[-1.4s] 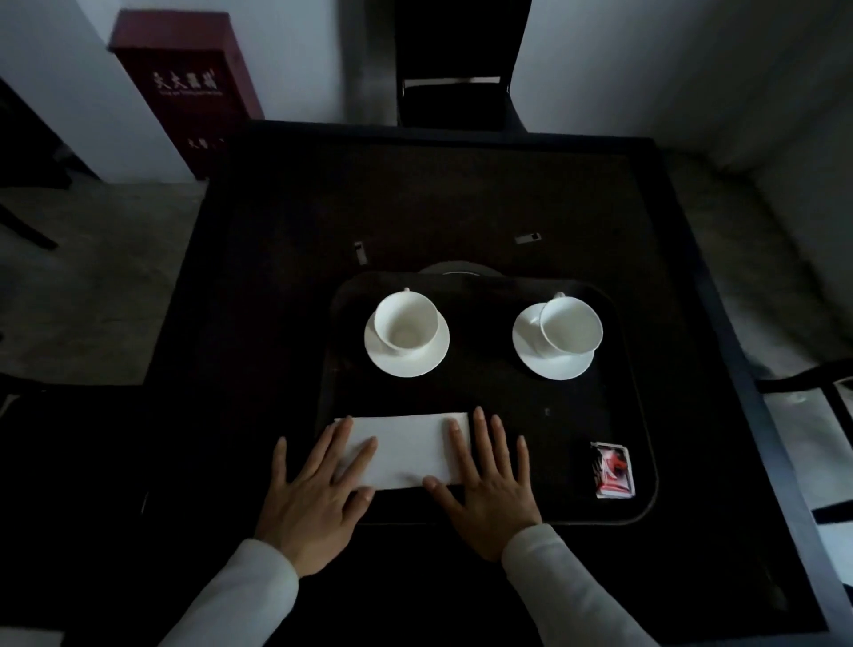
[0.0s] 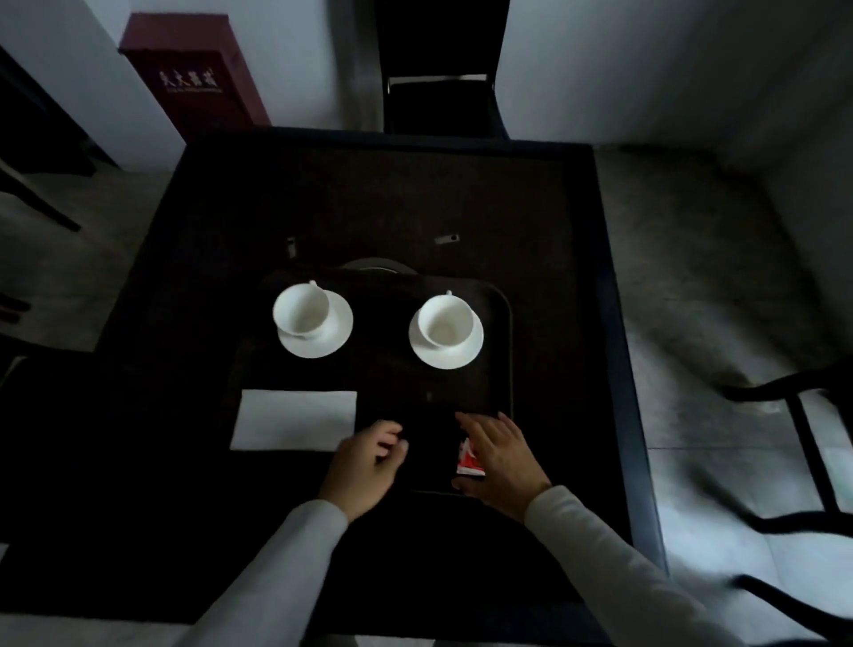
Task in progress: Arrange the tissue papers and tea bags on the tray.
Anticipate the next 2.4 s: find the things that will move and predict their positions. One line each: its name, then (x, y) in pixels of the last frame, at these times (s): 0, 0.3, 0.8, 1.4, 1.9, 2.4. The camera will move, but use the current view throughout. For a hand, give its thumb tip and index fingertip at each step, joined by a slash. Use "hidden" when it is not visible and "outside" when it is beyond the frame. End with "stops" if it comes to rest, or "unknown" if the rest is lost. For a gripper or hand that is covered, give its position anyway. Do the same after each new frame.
left hand: (403, 445)/(402, 433) (448, 449)/(445, 428) (463, 454)/(457, 433) (468, 436)/(463, 431) (461, 443)/(460, 430) (452, 447)/(456, 428)
right hand: (457, 485)/(458, 414) (459, 471)/(461, 405) (464, 474)/(461, 401) (465, 472)/(460, 413) (468, 476)/(467, 441) (462, 470)/(467, 435)

